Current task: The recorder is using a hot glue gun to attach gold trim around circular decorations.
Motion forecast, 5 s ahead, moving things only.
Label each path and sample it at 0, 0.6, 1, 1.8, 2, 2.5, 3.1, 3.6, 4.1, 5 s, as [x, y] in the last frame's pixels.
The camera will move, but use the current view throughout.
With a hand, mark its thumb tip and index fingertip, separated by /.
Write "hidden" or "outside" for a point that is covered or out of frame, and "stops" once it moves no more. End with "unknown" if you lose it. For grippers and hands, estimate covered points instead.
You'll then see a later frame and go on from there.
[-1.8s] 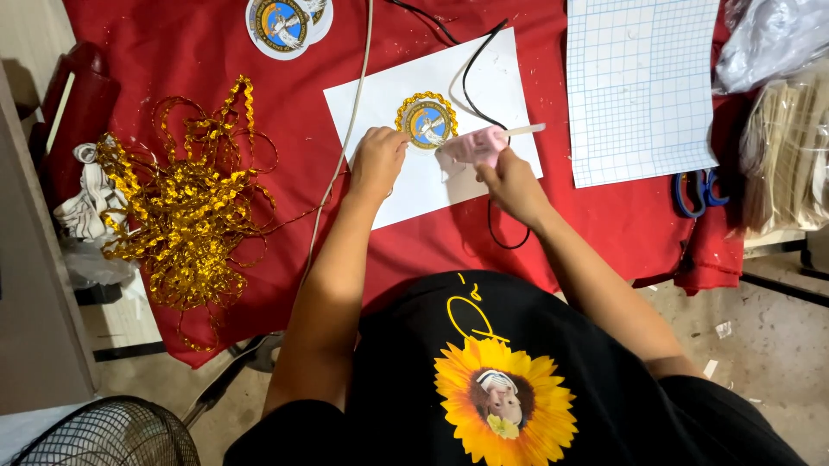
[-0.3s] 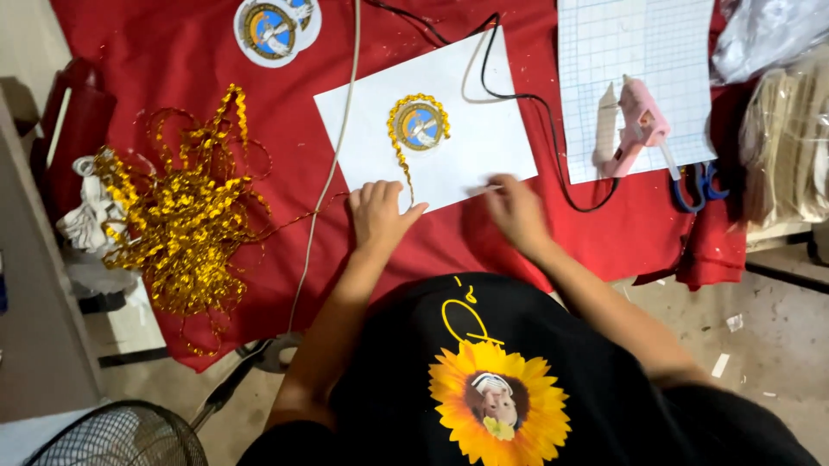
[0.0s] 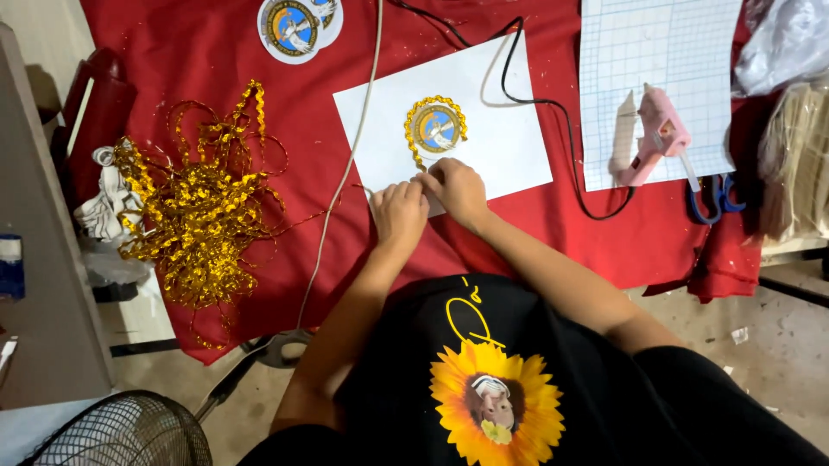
gold wavy trim strand: [421, 168] [422, 162] [425, 161] [432, 155] [432, 154] [433, 150] [430, 148] [430, 148] [433, 146] [441, 146]
left hand: [424, 195]/[419, 189] [408, 168]/[413, 151] [408, 169]/[414, 151] [407, 170]/[415, 150] [407, 169]/[416, 150] [408, 169]/[415, 149] [409, 166]/[418, 148] [409, 168]/[419, 148] [411, 167]/[424, 145] [415, 170]/[429, 146]
right hand: [421, 173]/[432, 177] [430, 176]/[435, 173] [437, 172]/[442, 170] [450, 153]/[456, 155] [449, 154]/[455, 154] [446, 146]/[456, 151] [445, 143]/[456, 149] [444, 143]/[455, 147] [444, 143]/[454, 149] [451, 138]/[456, 136]

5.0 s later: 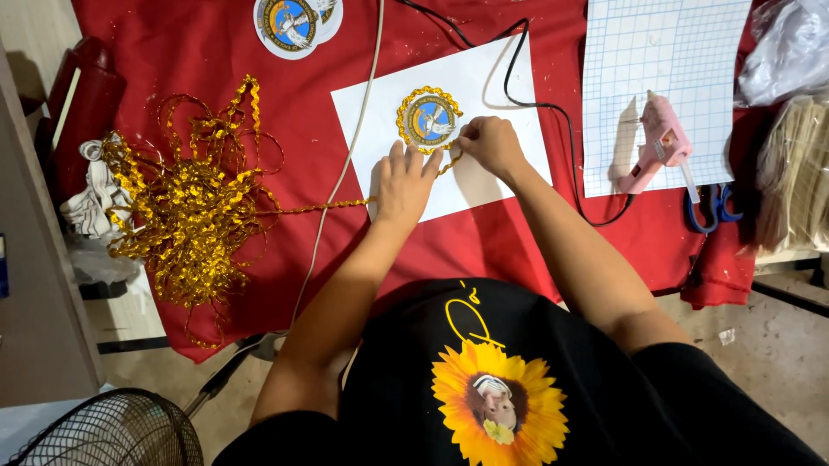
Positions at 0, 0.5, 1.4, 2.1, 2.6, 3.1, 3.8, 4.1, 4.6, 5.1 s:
gold wavy trim strand: [449, 149] [450, 151] [448, 146] [448, 146] [448, 152] [441, 152] [430, 162] stops
left hand: [422, 172]/[438, 148] [423, 172]/[438, 149] [425, 172]/[441, 148] [425, 171]/[441, 147] [426, 173]/[440, 149] [416, 176]/[421, 152] [413, 175]/[416, 154] [413, 176]/[416, 155] [413, 167]/[418, 153] [409, 133]/[388, 113]
right hand: [459, 141]/[464, 139] [454, 140]/[462, 140] [459, 132]/[461, 126] [457, 135]/[461, 127] [471, 160]/[456, 137] [473, 147]/[462, 132] [446, 182]/[439, 168] [444, 182]/[436, 169] [462, 168]/[447, 160] [507, 145]/[511, 140]

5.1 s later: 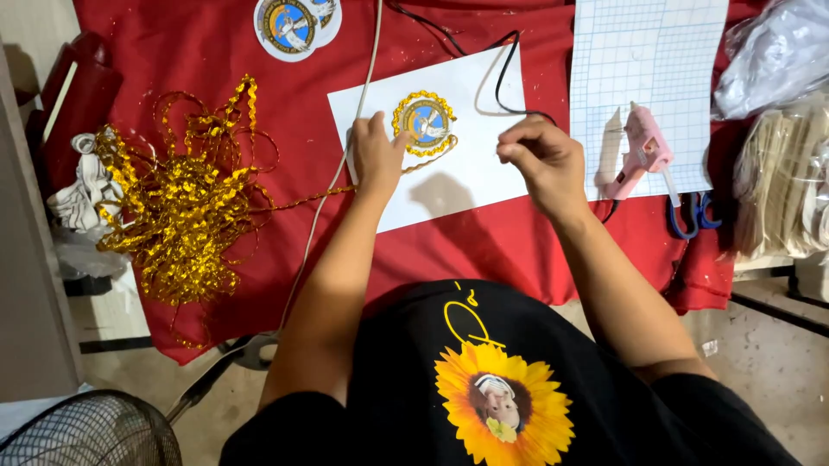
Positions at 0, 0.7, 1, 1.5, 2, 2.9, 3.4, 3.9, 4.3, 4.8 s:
pink hot glue gun: [645, 148] [645, 148] [645, 148] [645, 148] [645, 148] [645, 148] [645, 148] [676, 125] [677, 141] [505, 148]
round dove emblem with gold edging: [424, 124] [427, 104] [449, 125] [456, 120] [459, 124] [418, 120] stops
gold wavy trim strand: [425, 162] [418, 170] [424, 189] [428, 184] [432, 185] [412, 174] [392, 137] [401, 149] [398, 145] [403, 150]
left hand: [405, 134]/[385, 114] [409, 81]/[404, 51] [443, 94]/[446, 60] [428, 115]/[430, 121] [423, 126]/[426, 121] [400, 120]/[393, 112] [418, 159]/[407, 151] [416, 169]/[411, 160] [414, 164]/[411, 148] [406, 158]/[410, 151]
right hand: [503, 145]/[507, 140] [506, 153]/[500, 154] [487, 121]/[478, 114] [485, 109]/[477, 128] [489, 117]/[477, 128] [516, 142]/[520, 131] [619, 197]/[640, 190] [644, 142]/[649, 138] [644, 167]/[668, 162] [506, 161]/[501, 159]

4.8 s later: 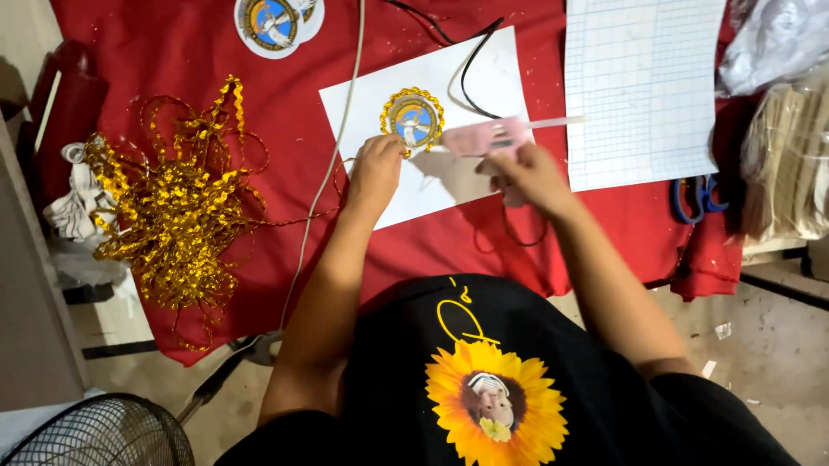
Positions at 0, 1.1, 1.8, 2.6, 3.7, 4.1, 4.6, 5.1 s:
pink hot glue gun: [492, 140] [453, 142] [455, 143] [469, 141] [463, 142] [469, 150] [648, 126] [648, 126]
left hand: [398, 154]/[402, 146] [397, 151]/[396, 150] [397, 151]/[396, 153] [397, 151]/[395, 153] [397, 152]/[395, 153] [397, 152]/[395, 155] [402, 156]/[397, 156] [414, 165]/[407, 160]
right hand: [498, 152]/[494, 150] [456, 154]/[460, 152] [459, 155]/[465, 155] [472, 152]/[474, 154] [465, 156]/[477, 151] [472, 168]/[493, 159] [630, 139]/[643, 133] [492, 203]/[492, 199]

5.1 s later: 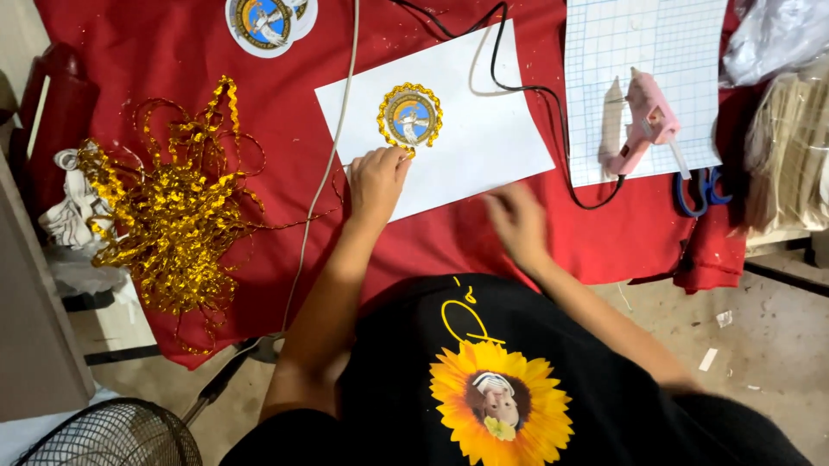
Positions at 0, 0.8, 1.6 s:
right hand: [489, 199]/[489, 195] [412, 163]/[414, 173] [433, 144]/[437, 143]

